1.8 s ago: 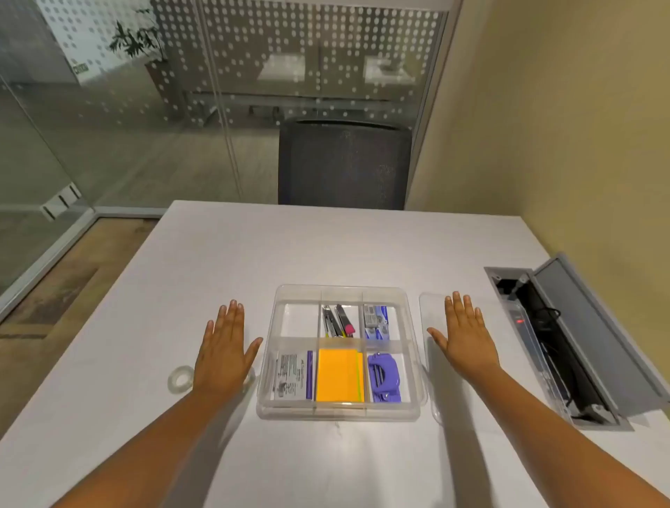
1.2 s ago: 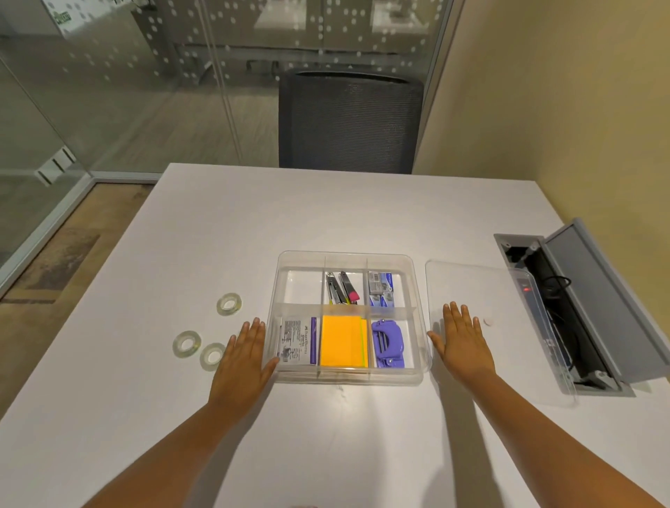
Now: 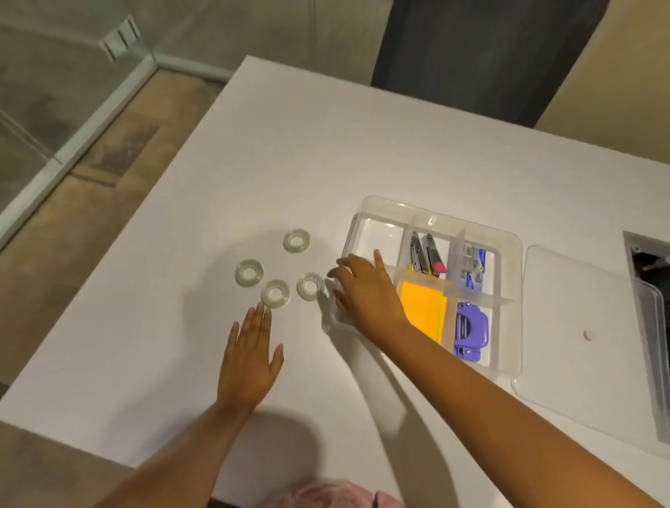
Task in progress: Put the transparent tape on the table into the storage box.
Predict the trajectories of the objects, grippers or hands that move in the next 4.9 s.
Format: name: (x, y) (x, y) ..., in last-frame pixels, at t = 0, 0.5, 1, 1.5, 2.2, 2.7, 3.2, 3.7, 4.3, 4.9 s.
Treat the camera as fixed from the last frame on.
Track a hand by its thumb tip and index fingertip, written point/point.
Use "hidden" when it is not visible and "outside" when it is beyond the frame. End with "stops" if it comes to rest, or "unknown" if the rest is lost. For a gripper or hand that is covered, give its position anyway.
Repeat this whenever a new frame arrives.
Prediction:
transparent tape roll: (311, 286) (334, 255) (360, 221) (374, 228) stops
transparent tape roll: (275, 293) (275, 293) (275, 293) (275, 293) (268, 290) (282, 282) (374, 226) stops
right hand: (339, 288)/(332, 270) (314, 295)/(303, 270) (353, 230)/(364, 201) (369, 236)/(380, 221) (267, 292)/(265, 277) (285, 288)/(281, 259) (369, 233)/(379, 216) (375, 238)/(382, 222) (358, 216)/(358, 198) (307, 242)/(295, 232)

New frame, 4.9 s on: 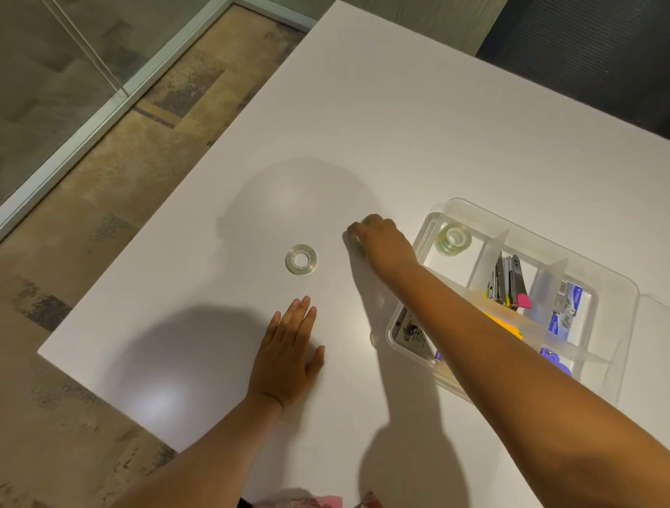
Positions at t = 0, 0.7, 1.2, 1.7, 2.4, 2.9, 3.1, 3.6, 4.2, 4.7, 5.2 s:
transparent tape roll: (357, 241) (452, 256) (443, 260) (439, 264) (439, 264) (439, 264) hidden hidden hidden hidden hidden
transparent tape roll: (301, 259) (301, 259) (301, 259) (301, 259) (427, 238) (452, 257) (447, 259) (442, 263) stops
right hand: (369, 240)/(356, 225) (435, 259)/(468, 244) (431, 256)/(472, 237) (300, 286)/(307, 240) (418, 251)/(429, 244) (434, 264)/(458, 263) (432, 263)/(455, 265) (430, 266)/(454, 270) (445, 242)/(461, 231) (445, 243)/(457, 233) (577, 323)/(593, 308)

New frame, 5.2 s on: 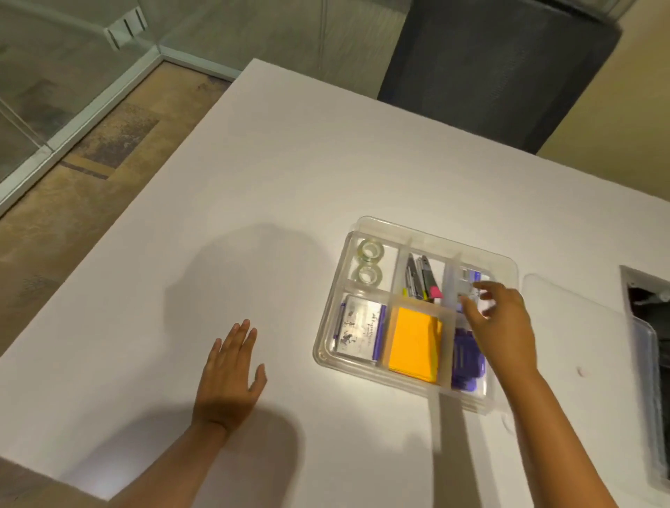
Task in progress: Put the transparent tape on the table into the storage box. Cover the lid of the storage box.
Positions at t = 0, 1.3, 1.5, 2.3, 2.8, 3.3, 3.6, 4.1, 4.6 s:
clear plastic box lid: (587, 374) (625, 363) (629, 331) (497, 300) (438, 291) (426, 301) (420, 297) (420, 305) (412, 315)
left hand: (263, 361)/(253, 336) (341, 346)/(335, 298) (360, 338)/(353, 282) (346, 262)/(350, 282) (329, 279)/(335, 281) (339, 286)/(335, 276) (337, 278)/(333, 264) (332, 298)/(332, 283) (331, 311)/(327, 297)
right hand: (472, 302)/(482, 288) (659, 449)/(664, 438) outside outside (540, 362)/(575, 340) (536, 333)/(541, 320) (522, 324)/(524, 313) (518, 341)/(521, 328) (506, 355)/(513, 338)

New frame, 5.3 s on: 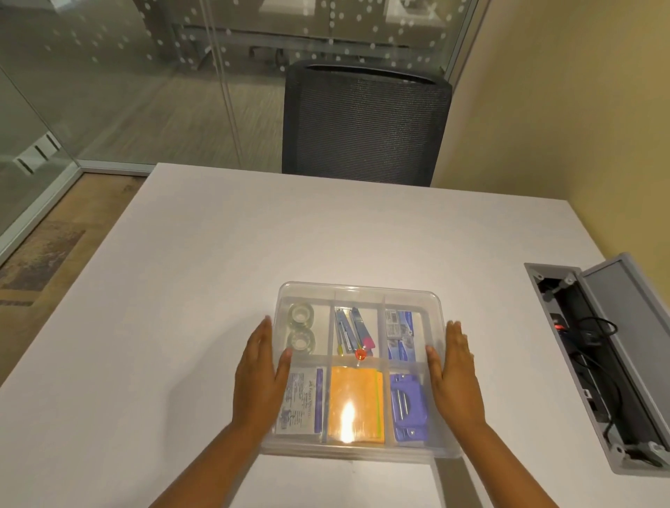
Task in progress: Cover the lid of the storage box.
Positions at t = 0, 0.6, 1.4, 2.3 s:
left hand: (288, 348)/(265, 316) (318, 320)/(297, 286) (314, 367)/(294, 326) (310, 395)/(287, 348)
right hand: (429, 348)/(451, 321) (402, 314)/(417, 289) (401, 374)/(417, 331) (397, 401)/(415, 358)

